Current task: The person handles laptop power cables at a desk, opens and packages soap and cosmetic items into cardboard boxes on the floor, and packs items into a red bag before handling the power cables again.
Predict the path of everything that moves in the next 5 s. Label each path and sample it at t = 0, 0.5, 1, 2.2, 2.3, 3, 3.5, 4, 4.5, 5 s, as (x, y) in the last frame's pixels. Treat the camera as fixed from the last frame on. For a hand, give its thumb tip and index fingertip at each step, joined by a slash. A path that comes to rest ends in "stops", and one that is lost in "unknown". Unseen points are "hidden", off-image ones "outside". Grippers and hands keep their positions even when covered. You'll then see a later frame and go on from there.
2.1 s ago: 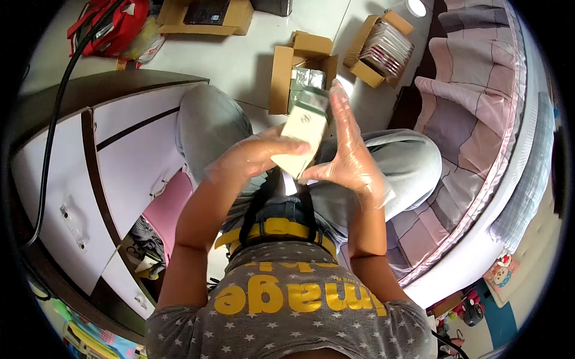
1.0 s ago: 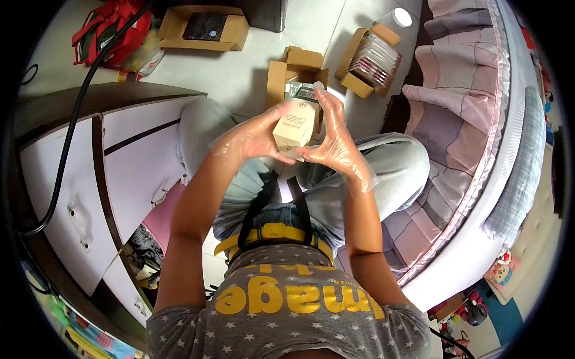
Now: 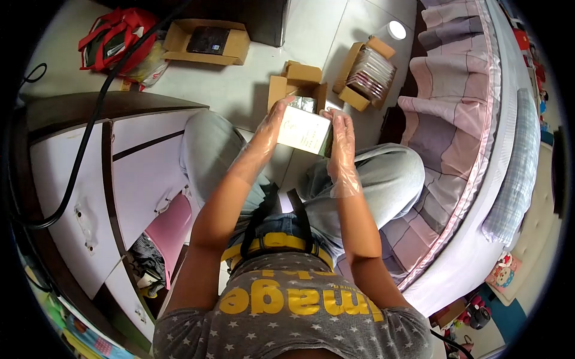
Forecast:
cream and green product carton: (305, 131) (299, 132) (304, 84) (293, 90) stops
cardboard box of green packs: (298, 96) (298, 96) (298, 96) (298, 96) (298, 96) (298, 96) (300, 107) (292, 109) (296, 113) (296, 113)
small clear plastic piece: hidden hidden hidden hidden hidden hidden hidden (288, 109) (276, 100) (267, 100)
left hand: (280, 99)/(294, 97) (284, 113)/(286, 110) (299, 94)/(302, 71) (304, 111)/(313, 99) (304, 109)/(314, 97) (283, 102)/(286, 90) (280, 111)/(281, 108) (279, 123)/(281, 122) (277, 111)/(267, 98) (266, 103)/(263, 99)
right hand: (338, 115)/(330, 113) (323, 116)/(323, 114) (356, 114)/(360, 108) (342, 115)/(346, 108) (343, 115)/(347, 109) (341, 121)/(346, 111) (313, 115)/(325, 112) (287, 113)/(294, 109) (276, 108)/(277, 102) (268, 108)/(269, 101)

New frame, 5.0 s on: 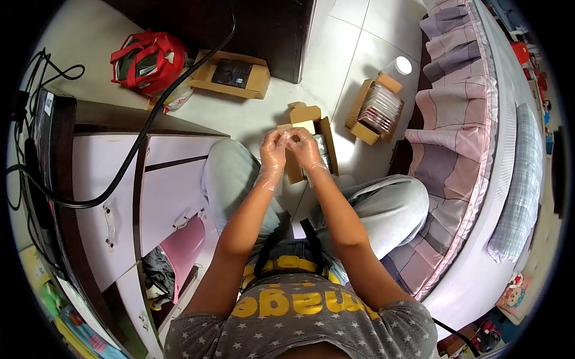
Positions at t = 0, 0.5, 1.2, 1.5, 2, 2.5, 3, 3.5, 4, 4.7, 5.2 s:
cardboard box of green packs: (313, 144) (313, 144) (313, 144) (313, 144) (314, 144) (313, 144) (303, 142) (306, 138) (311, 151) (320, 145) (322, 131)
cardboard box of dark packets: (231, 75) (231, 75) (231, 75) (231, 75) (231, 75) (231, 75) (231, 75) (236, 83) (268, 110) (263, 109) (286, 124)
small clear plastic piece: (286, 133) (290, 129) (295, 132) (301, 138) (346, 150) (344, 139) hidden hidden hidden hidden hidden
left hand: (285, 136)/(283, 132) (290, 135)/(286, 126) (295, 141)/(291, 130) (303, 151)/(301, 133) (304, 153)/(284, 140) (300, 151)/(286, 140) (257, 93)/(246, 104) (247, 98)/(244, 98) (265, 139)/(265, 139) (248, 134)/(247, 135) (265, 149)/(264, 150)
right hand: (287, 141)/(288, 134) (290, 136)/(289, 128) (301, 128)/(295, 131) (300, 138)/(300, 135) (345, 146)/(349, 145) (350, 142)/(352, 139) (311, 142)/(327, 123) (308, 146)/(334, 130) (328, 150)/(346, 132) (348, 148)/(354, 145) (288, 128)/(288, 121)

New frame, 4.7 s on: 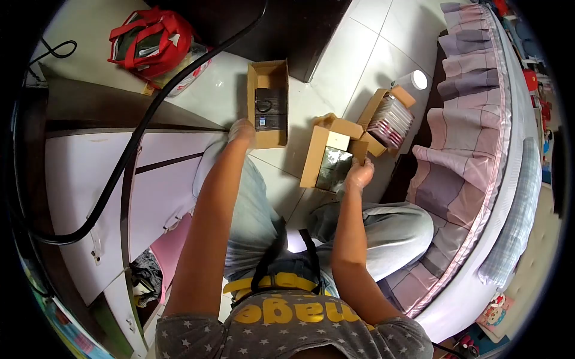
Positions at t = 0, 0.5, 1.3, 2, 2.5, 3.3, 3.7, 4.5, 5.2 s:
cardboard box of green packs: (333, 157) (349, 149) stops
cardboard box of dark packets: (268, 105) (290, 124) (293, 120) (292, 124) (292, 122) (293, 119) (298, 118) stops
black elastic band: (263, 106) (263, 106) (337, 137) (338, 146) (299, 147) hidden hidden (316, 100) (312, 102)
left hand: (250, 132)/(249, 133) (267, 149)/(265, 150) (296, 165)/(295, 144) (296, 174)/(297, 168) (293, 166)/(292, 152) (287, 123)/(286, 124) (286, 118)/(288, 115) (293, 161)/(293, 152) (285, 149)/(275, 122)
right hand: (355, 158)/(361, 157) (295, 131)/(296, 123) (335, 140)/(335, 138) (335, 143)/(335, 138) (308, 151)/(301, 139) (303, 122)/(308, 121) (309, 125)/(309, 123) (318, 102)/(319, 91) (306, 112)/(313, 105)

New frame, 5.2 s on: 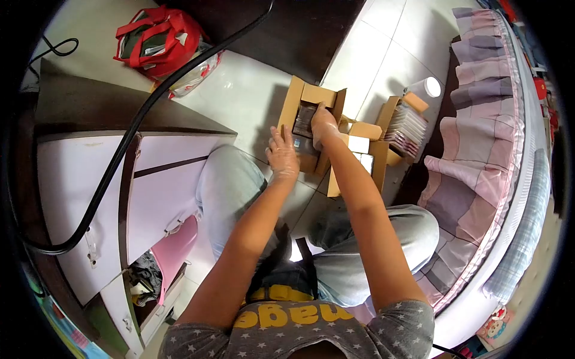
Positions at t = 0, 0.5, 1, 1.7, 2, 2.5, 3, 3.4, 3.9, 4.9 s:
cardboard box of green packs: (360, 161) (360, 161) (360, 161) (360, 161) (362, 162) (346, 164) (369, 140) (353, 130) (329, 127) (335, 124)
cardboard box of dark packets: (309, 126) (316, 123) (313, 121) (314, 120) (315, 120) (316, 115) (317, 173) stops
black elastic band: (322, 107) (319, 108) (323, 133) (358, 150) (371, 172) (362, 181) (402, 165) (384, 145) (352, 135) (339, 166)
left hand: (293, 155)/(283, 126) (307, 161)/(306, 140) (302, 150)/(306, 133) (316, 159)/(308, 140) (319, 164)/(310, 139) (316, 158)/(311, 139) (316, 145)/(319, 139) (306, 130)/(303, 121) (282, 110)/(302, 112) (311, 129)/(304, 100)
right hand: (316, 117)/(323, 110) (323, 116)/(326, 107) (325, 136)/(325, 127) (357, 148)/(363, 139) (372, 169)/(380, 173) (361, 176)/(367, 174) (390, 156)/(389, 150) (370, 140)/(369, 139) (349, 132)/(352, 128) (336, 164)/(361, 136)

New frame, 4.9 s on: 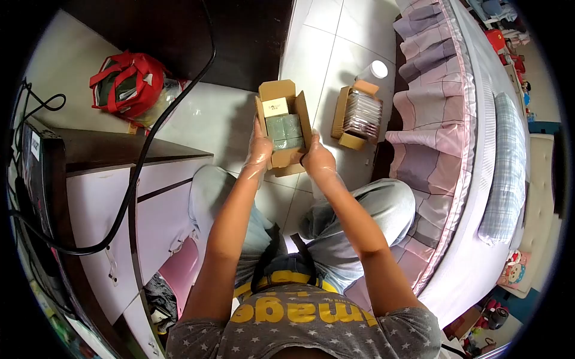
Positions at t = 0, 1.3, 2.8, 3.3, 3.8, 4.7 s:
cream and green product carton: (275, 108) hidden (282, 107) (279, 107) (279, 101) (244, 128)
cardboard box of green packs: (282, 125) (274, 131) (281, 129) (282, 131) (285, 128) (285, 143)
black elastic band: (304, 160) (285, 157) (309, 141) hidden hidden hidden
left hand: (273, 134)/(262, 112) (279, 126)/(277, 110) (285, 117)/(279, 99) (292, 110)/(271, 100) (283, 106)/(267, 93) (236, 124)/(225, 111)
right hand: (301, 159)/(317, 130) (291, 155)/(297, 129) (316, 136)/(314, 133) (316, 134)/(313, 130) (313, 138)/(315, 131) (295, 159)/(288, 141)

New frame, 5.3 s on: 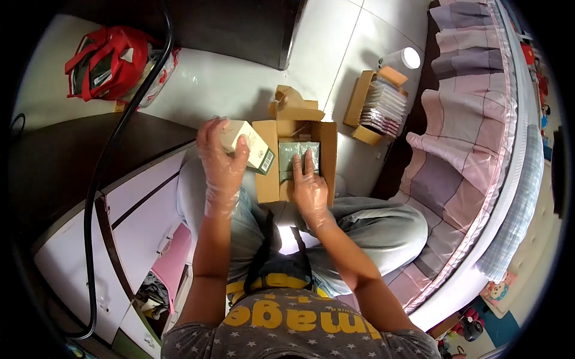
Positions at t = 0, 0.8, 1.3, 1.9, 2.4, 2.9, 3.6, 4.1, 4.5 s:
cream and green product carton: (249, 147) (287, 149) (307, 144) (294, 160) (321, 153) (299, 154) (270, 159) (304, 152) (300, 144)
black elastic band: hidden hidden hidden (437, 181) (400, 158) (377, 146) (306, 145) (337, 165) (337, 160)
left hand: (240, 140)/(225, 122) (300, 157)/(278, 132) (318, 155)/(311, 141) (301, 171)/(284, 147) (315, 163)/(320, 133) (293, 161)/(285, 134) (277, 162)/(249, 141) (316, 159)/(301, 134) (304, 165)/(303, 144)
right hand: (304, 178)/(298, 156) (302, 188)/(299, 166) (316, 177)/(320, 155) (426, 179)/(425, 159) (375, 159)/(375, 161) (376, 150)/(374, 151) (317, 150)/(313, 147) (338, 161)/(335, 158) (339, 159)/(334, 154)

